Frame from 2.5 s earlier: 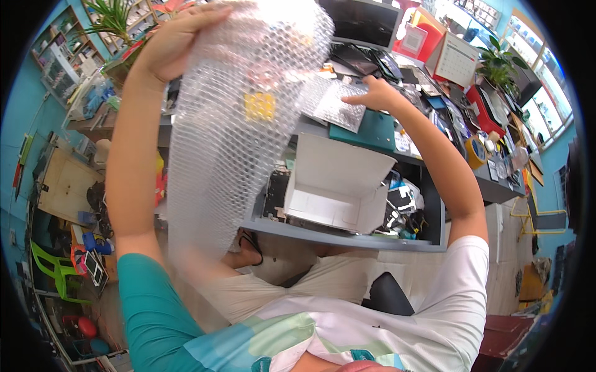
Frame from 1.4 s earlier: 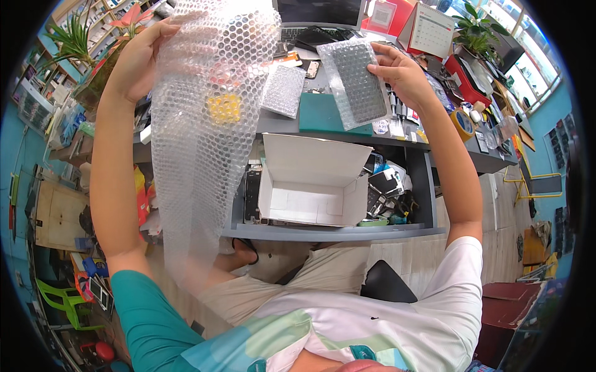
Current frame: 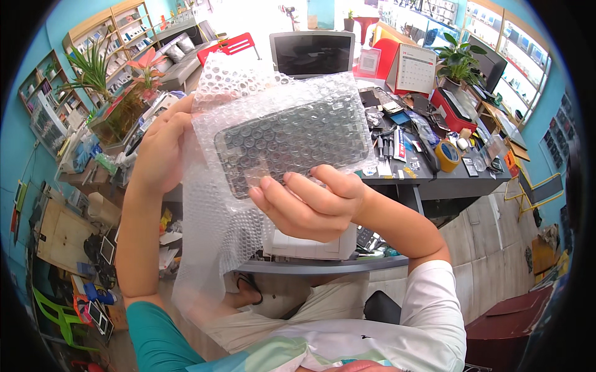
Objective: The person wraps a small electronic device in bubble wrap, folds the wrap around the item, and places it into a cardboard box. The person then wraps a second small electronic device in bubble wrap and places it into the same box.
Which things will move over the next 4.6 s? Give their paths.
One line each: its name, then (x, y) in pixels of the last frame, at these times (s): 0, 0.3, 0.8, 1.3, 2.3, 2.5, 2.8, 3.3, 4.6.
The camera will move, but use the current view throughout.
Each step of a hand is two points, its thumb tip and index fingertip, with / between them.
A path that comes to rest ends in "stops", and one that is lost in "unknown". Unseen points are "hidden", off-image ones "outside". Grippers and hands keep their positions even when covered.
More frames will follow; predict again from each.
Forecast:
long bubble wrap sheet: (219, 200) (219, 161) (215, 167) (220, 164) (219, 169) (218, 167) (215, 170) (218, 180) (195, 212)
phone screen in large bubble pouch: (289, 139) (319, 106) (331, 146) (333, 164) stops
dark device in small bubble pouch: (273, 143) (273, 143) (273, 143) (273, 143) (282, 137) (280, 133) (302, 98) (300, 89) (193, 157)
left hand: (192, 114)/(221, 94) (176, 101)/(204, 79) (170, 87)/(197, 70) (208, 87)/(224, 76) (201, 86)/(212, 84) (198, 86)/(210, 86) (194, 89)/(205, 85) (206, 101)/(219, 92) (177, 158)/(165, 109)
right hand: (270, 190)/(260, 193) (307, 145)/(304, 131) (333, 162)/(332, 150) (270, 100)/(271, 102) (284, 130)/(299, 123) (285, 120)/(294, 119) (320, 89)/(320, 91) (339, 111)/(333, 99) (243, 168)/(211, 96)

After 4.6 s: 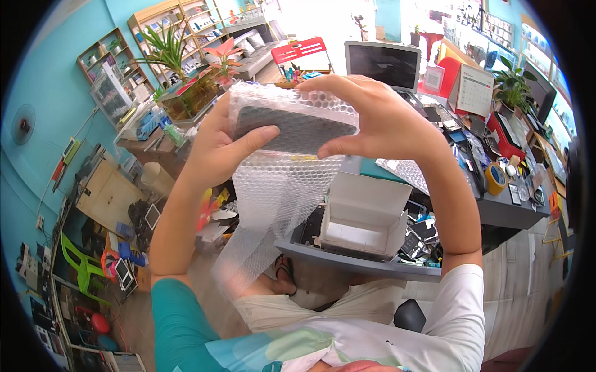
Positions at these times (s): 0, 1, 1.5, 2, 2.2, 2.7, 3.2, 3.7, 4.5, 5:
long bubble wrap sheet: (277, 181) (256, 175) (253, 173) (260, 179) (255, 173) (251, 173) (251, 172) (253, 177) (256, 182) (261, 187)
dark device in small bubble pouch: (296, 129) (278, 97) (278, 97) (277, 89) (271, 88) (275, 74) (276, 77) (295, 78) (287, 90) (289, 106)
left hand: (271, 133)/(265, 91) (260, 117)/(257, 75) (220, 96)/(253, 78) (249, 116)/(255, 79) (239, 111)/(242, 74) (242, 104)/(245, 78) (239, 114)/(242, 96) (242, 124)/(251, 93) (260, 113)/(267, 102) (266, 115)/(271, 96)
right hand: (326, 152)/(310, 88) (318, 112)/(299, 87) (309, 112)/(298, 102) (302, 122)/(290, 111) (304, 125)/(303, 70) (315, 104)/(308, 74) (318, 101)/(315, 72) (333, 107)/(330, 82) (326, 111)/(300, 82) (317, 121)/(294, 99)

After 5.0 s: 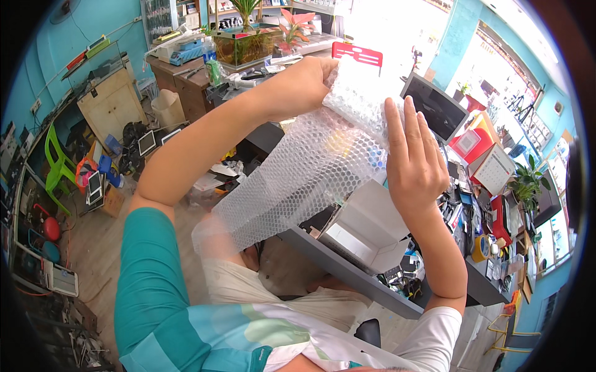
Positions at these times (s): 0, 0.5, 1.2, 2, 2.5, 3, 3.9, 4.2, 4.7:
long bubble wrap sheet: (312, 160) (312, 164) (314, 163) (316, 166) (323, 167) (328, 167) (342, 202) (348, 206) (348, 198)
dark device in small bubble pouch: (368, 102) (371, 100) (375, 101) (385, 109) (397, 111) (401, 116) (421, 157) (425, 167) hidden
left hand: (348, 99)/(356, 85) (347, 107)/(361, 85) (345, 109)/(357, 77) (346, 120)/(343, 86) (314, 146)/(308, 124) (308, 147)/(306, 139) (375, 156)/(380, 139) (379, 178)/(380, 168) (374, 175)/(385, 155)
right hand: (395, 129)/(391, 102) (401, 128)/(391, 95) (387, 133)/(420, 80) (410, 127)/(409, 103) (423, 126)/(407, 107) (426, 131)/(413, 112) (442, 180)/(439, 154) (443, 191)/(440, 168) (418, 203)/(424, 182)

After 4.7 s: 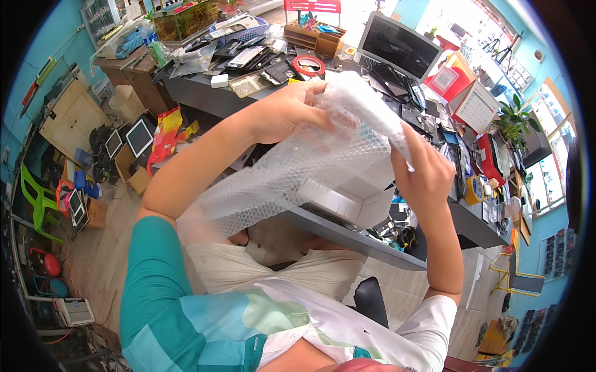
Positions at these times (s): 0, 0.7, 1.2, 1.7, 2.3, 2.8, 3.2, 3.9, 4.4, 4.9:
long bubble wrap sheet: (312, 153) (287, 135) (277, 138) (270, 137) (272, 138) (278, 143) (274, 139) (281, 136) (283, 133) (268, 144)
left hand: (337, 122)/(349, 97) (297, 88)/(314, 53) (286, 75)/(306, 55) (258, 63)/(300, 69) (275, 90)/(295, 67) (289, 105)/(304, 82) (281, 102)/(302, 91) (263, 124)/(300, 81) (261, 95)/(296, 74) (221, 73)/(280, 66)
right hand: (398, 147)/(401, 123) (372, 130)/(400, 80) (346, 125)/(349, 92) (356, 125)/(330, 104) (376, 150)/(379, 77) (346, 120)/(358, 97) (345, 129)/(363, 114) (336, 144)/(324, 143) (346, 136)/(358, 87) (351, 131)/(327, 115)

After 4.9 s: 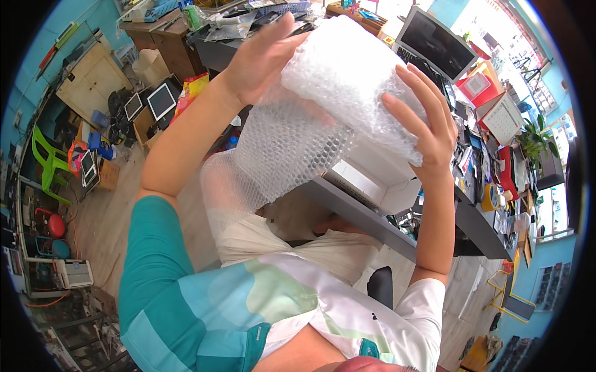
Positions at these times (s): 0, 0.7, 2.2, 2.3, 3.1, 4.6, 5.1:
long bubble wrap sheet: (321, 112) (359, 94) (372, 113) (371, 116) (339, 188) (276, 160) (292, 135)
phone screen in large bubble pouch: hidden hidden (435, 155) (435, 155) (383, 162) hidden hidden
left hand: (286, 33)/(339, 39) (361, 43)/(369, 25) (392, 62)/(388, 71) (392, 65)/(387, 75) (359, 103)/(377, 123) (228, 136)/(268, 105) (261, 145)/(268, 84)
right hand: (400, 113)/(385, 92) (438, 96)/(439, 73) (434, 144)/(448, 138) (436, 143)/(448, 138) (409, 160)/(422, 134) (319, 157)/(308, 156) (368, 152)/(346, 115)

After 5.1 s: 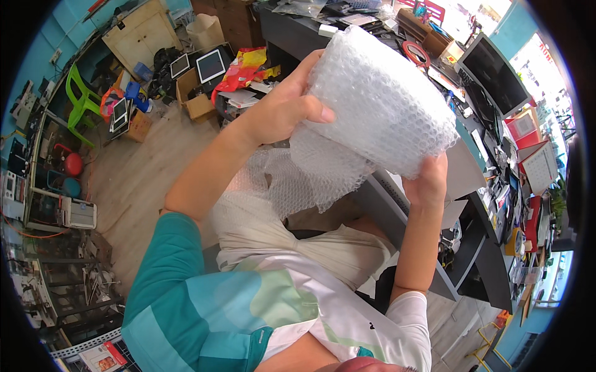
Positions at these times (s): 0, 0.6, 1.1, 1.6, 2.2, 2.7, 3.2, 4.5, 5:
long bubble wrap sheet: (359, 116) (361, 142) (352, 133) (372, 128) (399, 137) (394, 126) (425, 127) (389, 137) (397, 119)
left hand: (328, 115)/(344, 58) (312, 76)/(350, 77) (332, 105)/(353, 69) (345, 131)/(365, 62) (308, 156)/(319, 138) (303, 83)/(315, 109) (381, 150)/(385, 107) (339, 103)/(373, 89) (339, 89)/(375, 89)
right hand: (432, 154)/(412, 114) (397, 158)/(420, 127) (411, 147)/(430, 97) (399, 156)/(411, 114) (447, 163)/(450, 122) (425, 148)/(447, 118) (443, 146)/(463, 119) (468, 150)/(469, 102) (423, 150)/(437, 122)

